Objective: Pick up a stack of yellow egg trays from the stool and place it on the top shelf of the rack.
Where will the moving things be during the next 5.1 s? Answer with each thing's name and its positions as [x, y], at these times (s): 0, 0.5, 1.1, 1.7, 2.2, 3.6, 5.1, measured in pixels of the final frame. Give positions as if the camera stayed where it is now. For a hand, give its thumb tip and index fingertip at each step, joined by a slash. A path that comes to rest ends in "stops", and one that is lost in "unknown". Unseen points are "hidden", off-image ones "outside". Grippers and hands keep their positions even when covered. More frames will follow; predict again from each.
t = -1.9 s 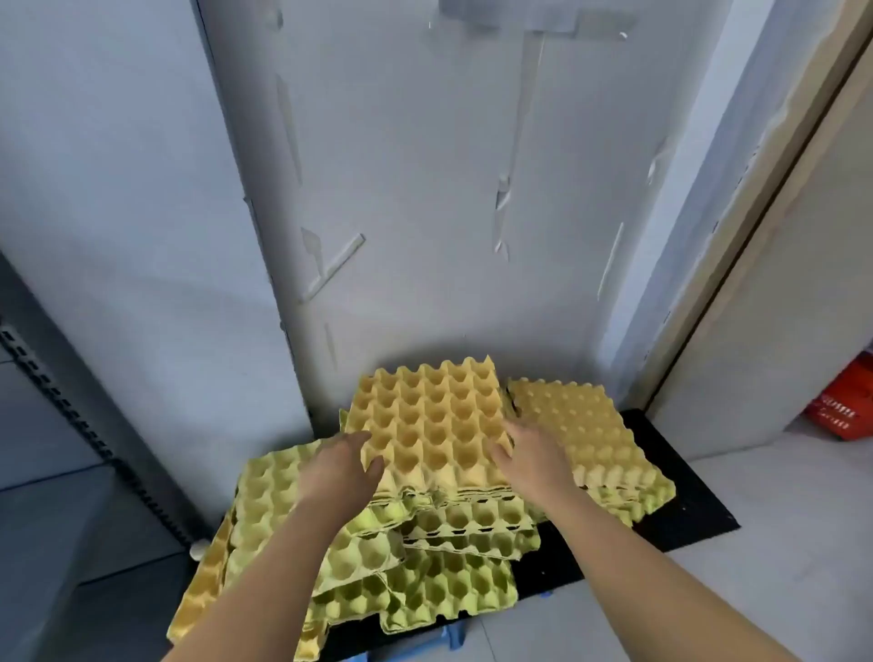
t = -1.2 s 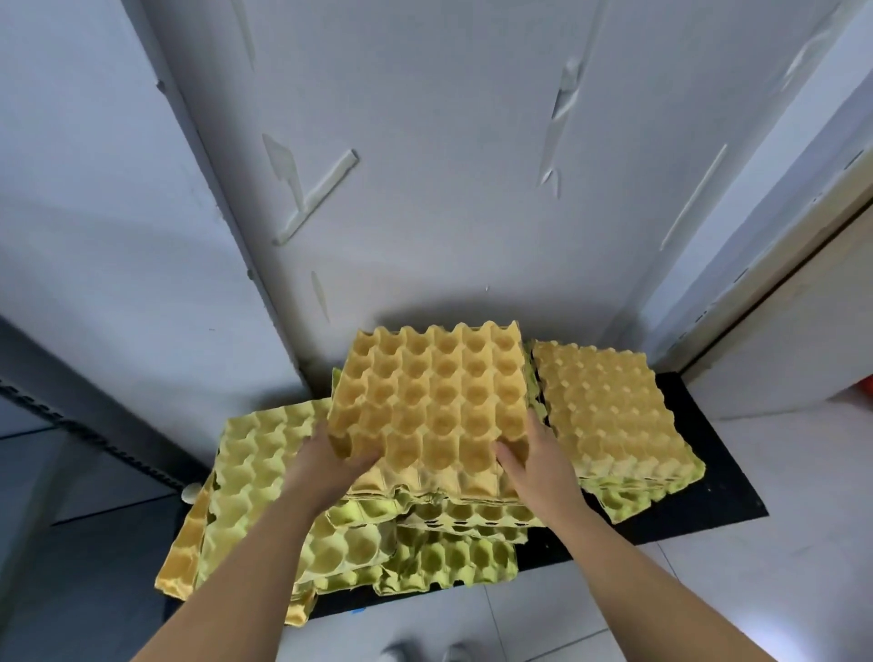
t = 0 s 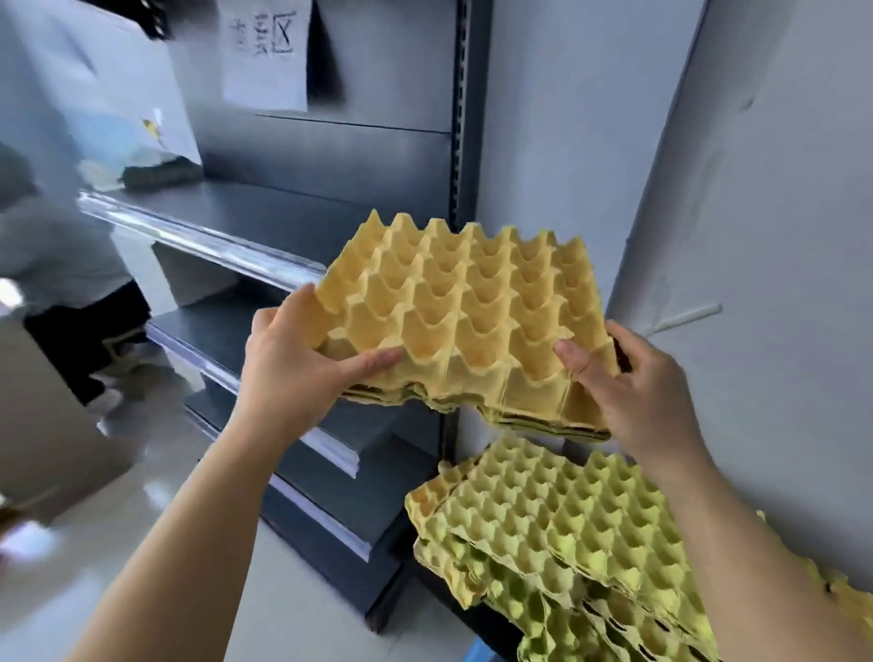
orange-yellow egg tray stack: [461, 317] [109, 240] [81, 193] [121, 171] [139, 173] hidden hidden
bright yellow egg tray stack: [630, 532] [630, 532] [630, 532] [630, 532] [630, 532] [630, 532] [657, 525]
left hand: [403, 357]/[336, 281] [17, 264]/outside [22, 191]/outside [78, 162]/[60, 159] [107, 172]/[103, 166] [258, 411]/[277, 399] [608, 562]/[561, 510]
right hand: [559, 344]/[578, 322] [198, 243]/[229, 252] [109, 173]/[174, 208] [139, 157]/[183, 174] [135, 163]/[190, 172] [257, 437]/[287, 446] [686, 597]/[774, 604]

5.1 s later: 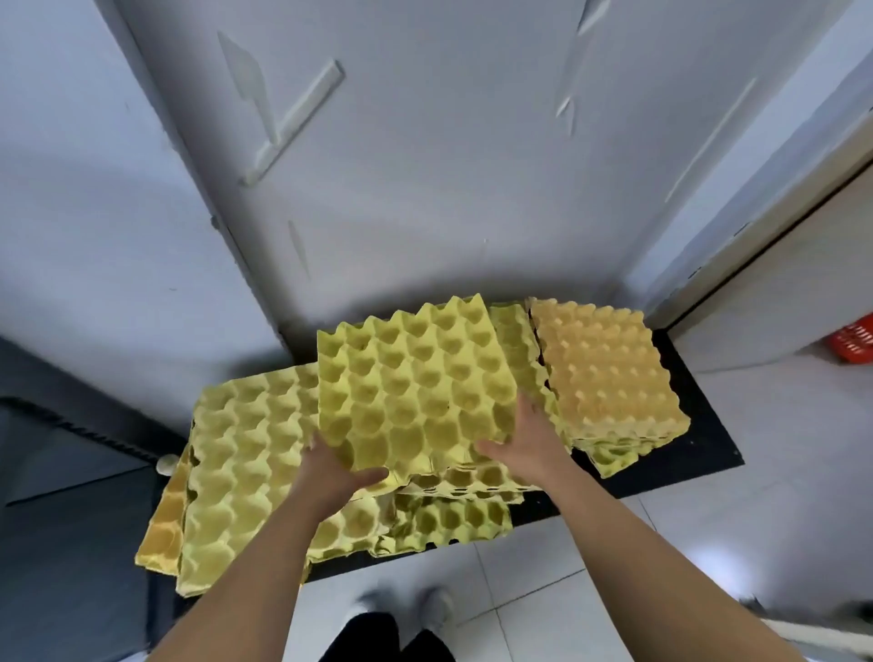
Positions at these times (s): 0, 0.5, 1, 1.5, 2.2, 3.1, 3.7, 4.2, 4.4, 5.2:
bright yellow egg tray stack: [416, 392] [410, 358] [328, 382] hidden hidden hidden hidden hidden hidden hidden
left hand: [397, 473]/[325, 437] [382, 450]/[314, 402] [288, 530]/[122, 495] unknown
right hand: [471, 445]/[523, 385] [465, 415]/[520, 349] [451, 449]/[500, 319] unknown

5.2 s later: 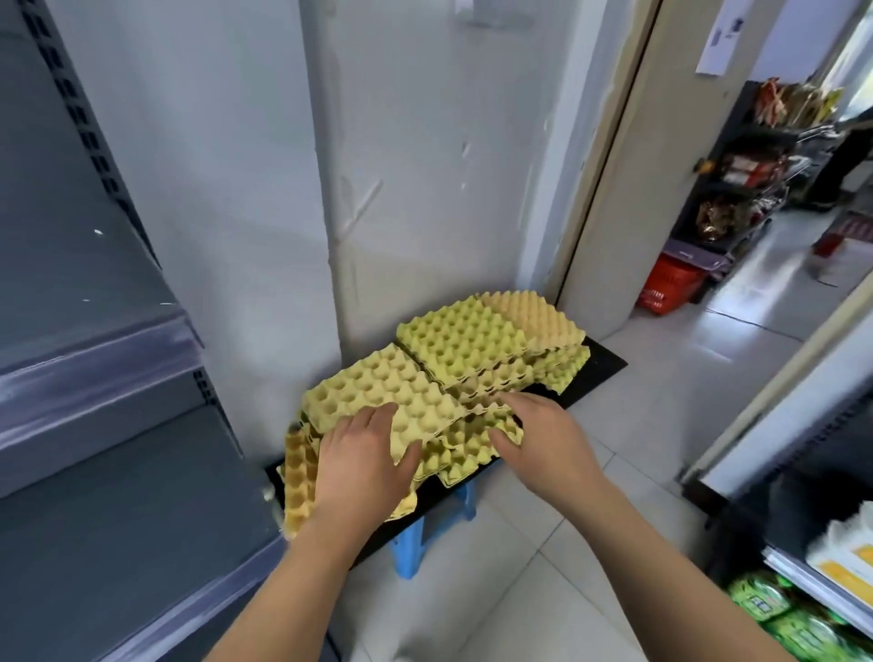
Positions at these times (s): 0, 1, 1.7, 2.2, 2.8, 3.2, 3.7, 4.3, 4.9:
bright yellow egg tray stack: [461, 341] [461, 341] [465, 336] [459, 290] [433, 219] [283, 186] hidden hidden hidden
left hand: [418, 444]/[394, 410] [474, 356]/[435, 356] [461, 357]/[428, 365] [463, 303]/[428, 314] [470, 237]/[420, 257] [371, 232]/[222, 305] unknown
right hand: [489, 424]/[496, 392] [522, 324]/[523, 314] [508, 334]/[511, 322] [511, 284]/[506, 275] [517, 204]/[490, 197] [452, 161]/[396, 153] outside unknown

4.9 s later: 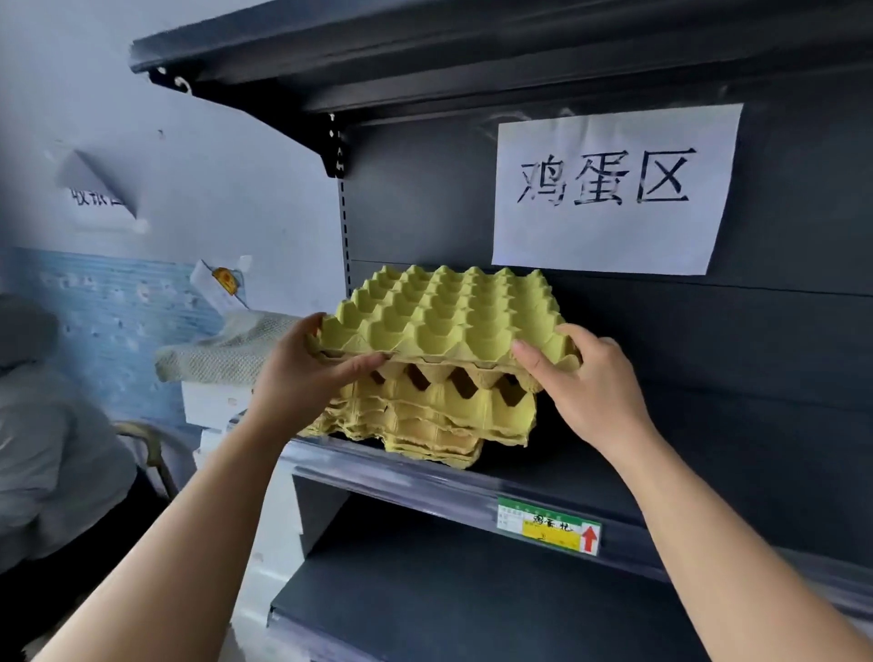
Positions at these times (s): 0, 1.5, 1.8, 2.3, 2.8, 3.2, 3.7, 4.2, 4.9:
bright yellow egg tray stack: [445, 322] [429, 342] stops
left hand: [392, 359]/[345, 320] [457, 436]/[449, 394] outside/[661, 601] outside outside outside outside outside outside
right hand: [520, 345]/[551, 322] [571, 438]/[601, 396] outside unknown

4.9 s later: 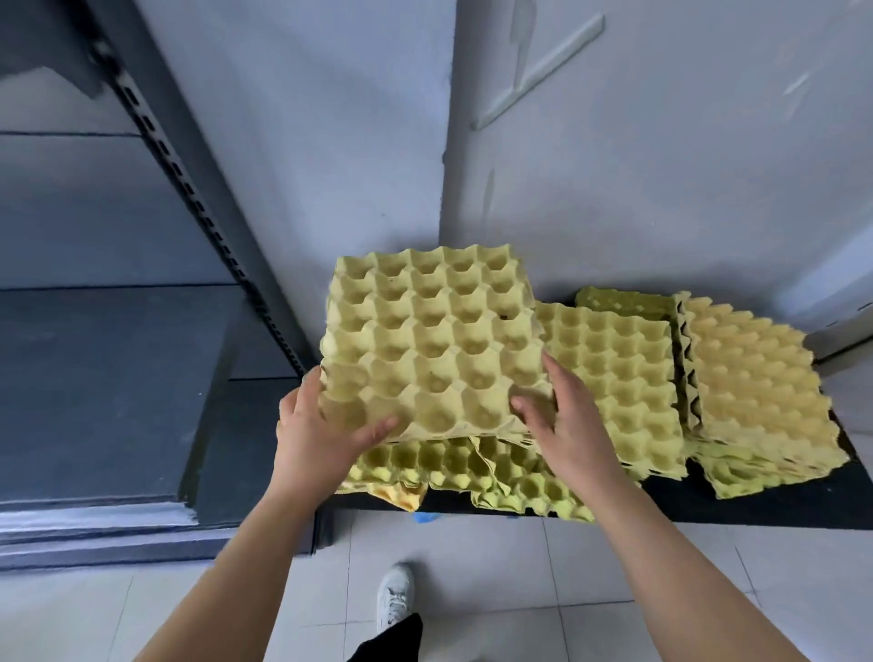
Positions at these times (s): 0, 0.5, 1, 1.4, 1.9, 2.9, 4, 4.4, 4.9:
pale yellow egg tray stack: [431, 341] [404, 243] hidden hidden hidden hidden outside stops
left hand: [401, 418]/[329, 362] [319, 618]/[90, 360] unknown
right hand: [514, 396]/[543, 346] [710, 398]/[701, 263] unknown

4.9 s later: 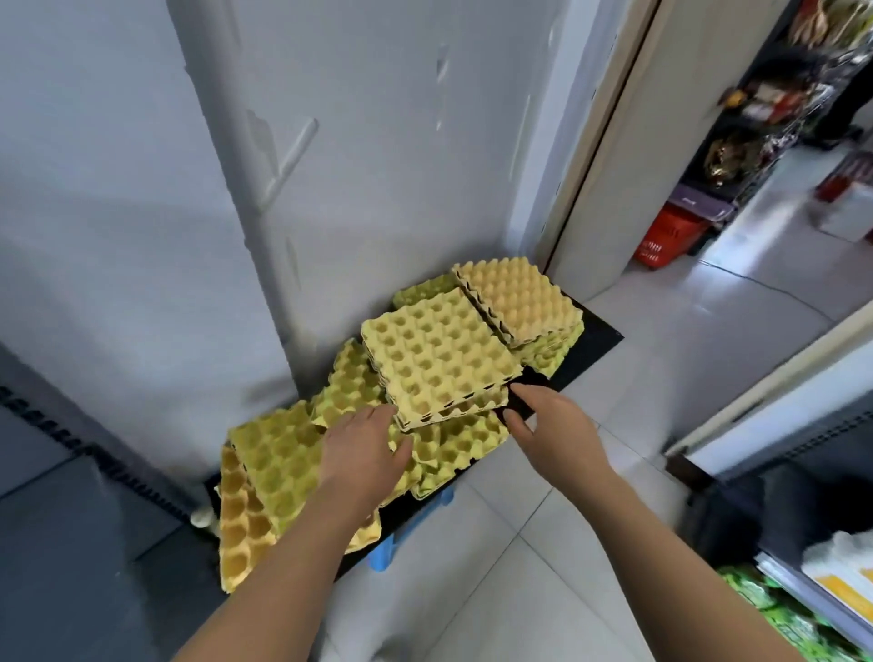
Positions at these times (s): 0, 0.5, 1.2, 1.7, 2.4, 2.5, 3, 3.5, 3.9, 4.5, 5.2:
pale yellow egg tray stack: [439, 355] [439, 355] [445, 326] [434, 289] [442, 244] [403, 241] hidden hidden hidden hidden hidden
left hand: [412, 423]/[396, 396] [436, 390]/[397, 375] [435, 389]/[387, 380] [419, 361]/[362, 344] [454, 387]/[273, 399] [434, 436]/[173, 465] unknown
right hand: [507, 406]/[511, 379] [505, 357]/[509, 336] [485, 366]/[498, 341] [474, 332]/[485, 306] [502, 255]/[484, 208] [489, 246]/[464, 189] unknown

